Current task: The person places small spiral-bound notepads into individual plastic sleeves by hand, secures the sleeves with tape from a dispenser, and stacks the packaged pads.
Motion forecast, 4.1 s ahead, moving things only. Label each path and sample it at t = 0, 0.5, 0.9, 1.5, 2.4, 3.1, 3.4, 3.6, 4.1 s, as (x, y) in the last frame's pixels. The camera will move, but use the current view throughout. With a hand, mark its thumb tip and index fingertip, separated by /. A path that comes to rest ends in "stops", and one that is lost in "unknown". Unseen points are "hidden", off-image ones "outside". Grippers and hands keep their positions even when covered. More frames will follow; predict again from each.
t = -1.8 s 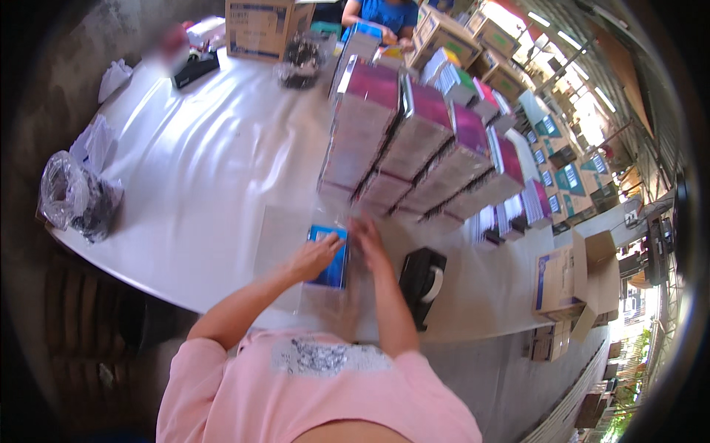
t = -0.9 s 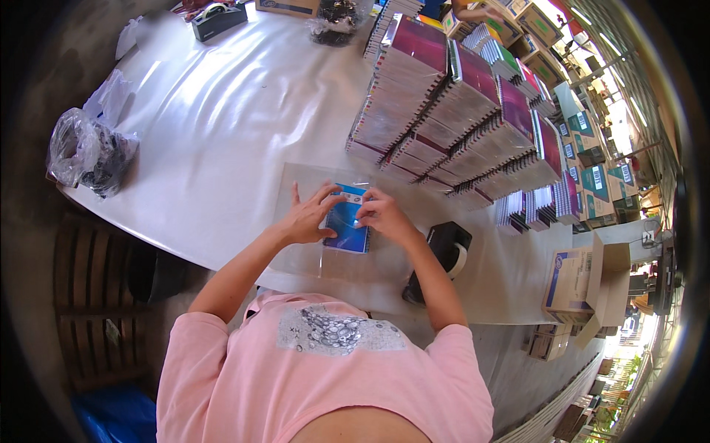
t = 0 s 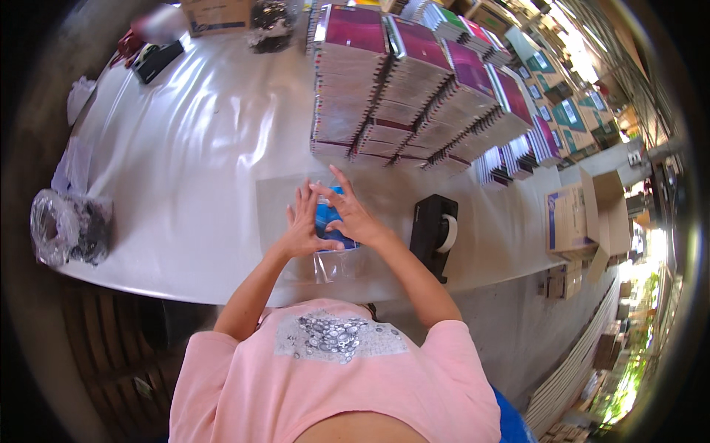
stack of blue spiral notepads: (336, 219) (324, 211) (328, 214) (326, 213) (325, 215) (335, 218) stops
clear plastic sleeve: (336, 227) (322, 218) (326, 220) (324, 219) (323, 220) (336, 226) (337, 226) (339, 227) (336, 222)
left hand: (339, 240)/(328, 197) (313, 221)/(313, 196) (317, 221)/(319, 195) (315, 219)/(317, 192) (314, 220)/(316, 194) (327, 227)/(323, 197) (329, 228)/(326, 197) (329, 228)/(326, 197) (336, 231)/(309, 191)
right hand: (332, 223)/(314, 186) (319, 248)/(317, 217) (439, 269)/(444, 268) (436, 274)/(433, 267) (421, 287)/(417, 283) (348, 218)/(345, 217) (325, 209)/(334, 214) (319, 213)/(331, 214) (337, 219)/(353, 205)

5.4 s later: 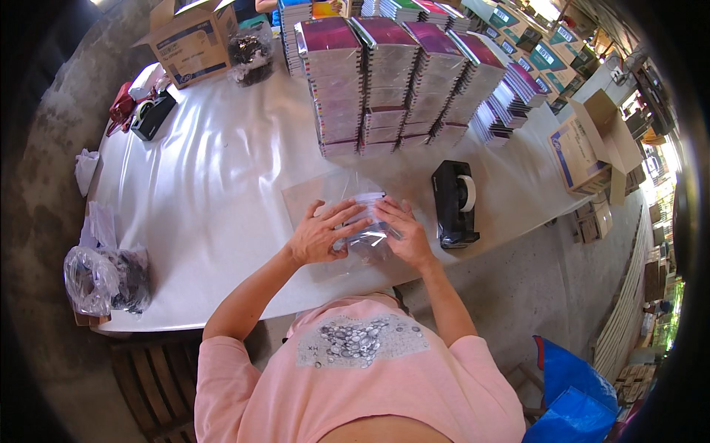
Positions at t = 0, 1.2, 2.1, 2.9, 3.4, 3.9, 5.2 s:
left hand: (341, 250)/(370, 221) (351, 191)/(356, 176) (337, 248)/(365, 210) (331, 253)/(364, 214) (325, 254)/(369, 222) (357, 236)/(374, 220) (355, 204)/(352, 198)
right hand: (382, 235)/(377, 207) (376, 232)/(366, 217) (471, 222)/(471, 224) (474, 247)/(477, 247) (362, 211)/(354, 166) (394, 233)/(381, 201) (369, 201)/(365, 195)

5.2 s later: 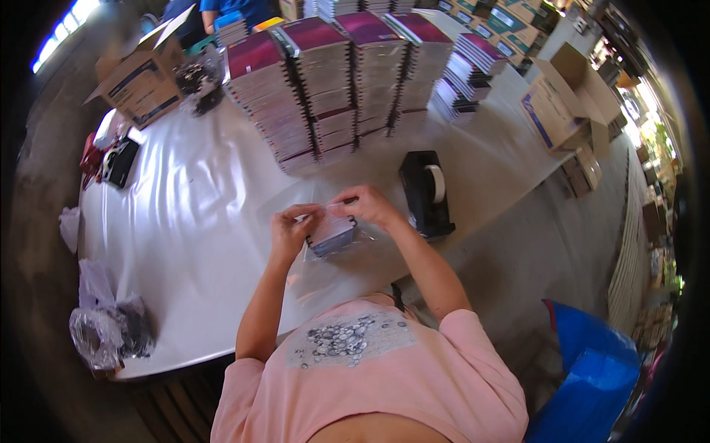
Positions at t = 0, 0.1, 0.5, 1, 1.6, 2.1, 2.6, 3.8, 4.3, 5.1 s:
left hand: (320, 218)/(316, 211) (319, 217)/(315, 210) (321, 240)/(303, 196) (319, 242)/(329, 227) (323, 244)/(330, 228) (323, 248)/(331, 230) (333, 246)/(320, 224) (318, 258)/(298, 221) (321, 257)/(312, 250) (315, 272)/(302, 241)
right hand: (333, 211)/(329, 205) (332, 213)/(331, 206) (330, 223)/(328, 220) (444, 216)/(449, 212) (445, 219)/(441, 219) (456, 246)/(456, 242) (348, 228)/(341, 236) (340, 246)/(341, 206) (335, 246)/(333, 242) (347, 256)/(336, 229)

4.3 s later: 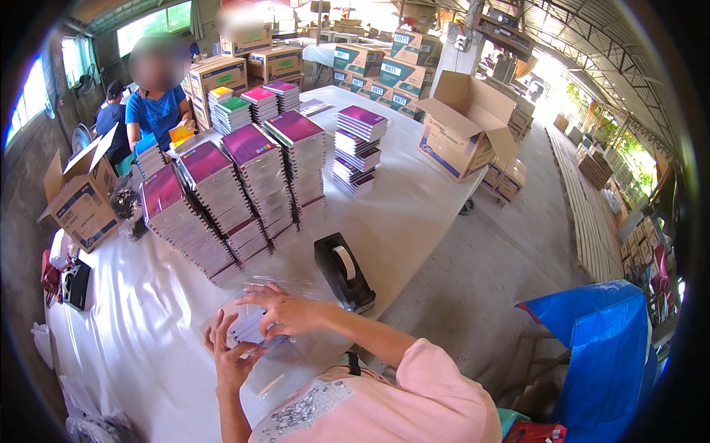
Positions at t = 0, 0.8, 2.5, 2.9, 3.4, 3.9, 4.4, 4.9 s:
stack of blue spiral notepads: (253, 328) (260, 333) (258, 328) (262, 331) (265, 332) (268, 336) (264, 324) (261, 332)
clear plastic sleeve: (256, 330) (265, 335) (259, 331) (266, 336) (268, 336) (270, 340) (269, 332) (265, 338)
left hand: (265, 353)/(255, 349) (266, 367)/(245, 343) (259, 368)/(265, 332) (255, 370)/(266, 335) (250, 364)/(263, 330) (251, 369)/(264, 336) (252, 366)/(274, 327) (255, 367)/(275, 332)
right hand: (272, 341)/(270, 338) (288, 347)/(270, 327) (245, 291)/(241, 287) (364, 285)/(367, 288) (357, 286)/(358, 286) (366, 303)/(363, 297) (313, 303)/(307, 291) (289, 309)/(263, 269)

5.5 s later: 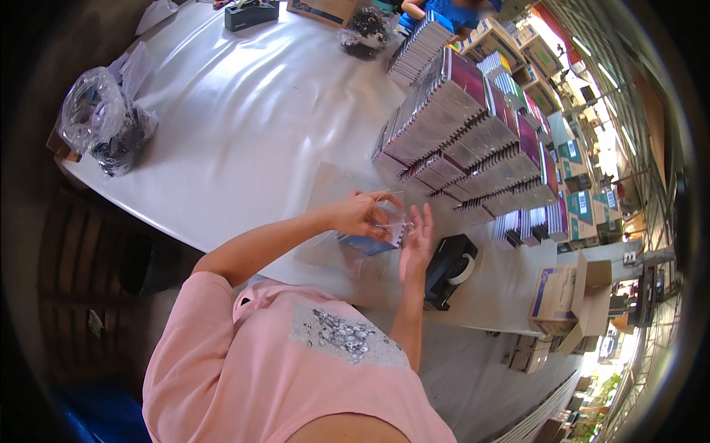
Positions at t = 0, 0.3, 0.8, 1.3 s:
left hand: (380, 242)/(385, 235) (390, 217)/(396, 204) (377, 219)/(377, 213) (355, 235)/(384, 214)
right hand: (394, 234)/(424, 208) (377, 230)/(416, 198) (382, 225)/(386, 217) (381, 242)/(382, 234)

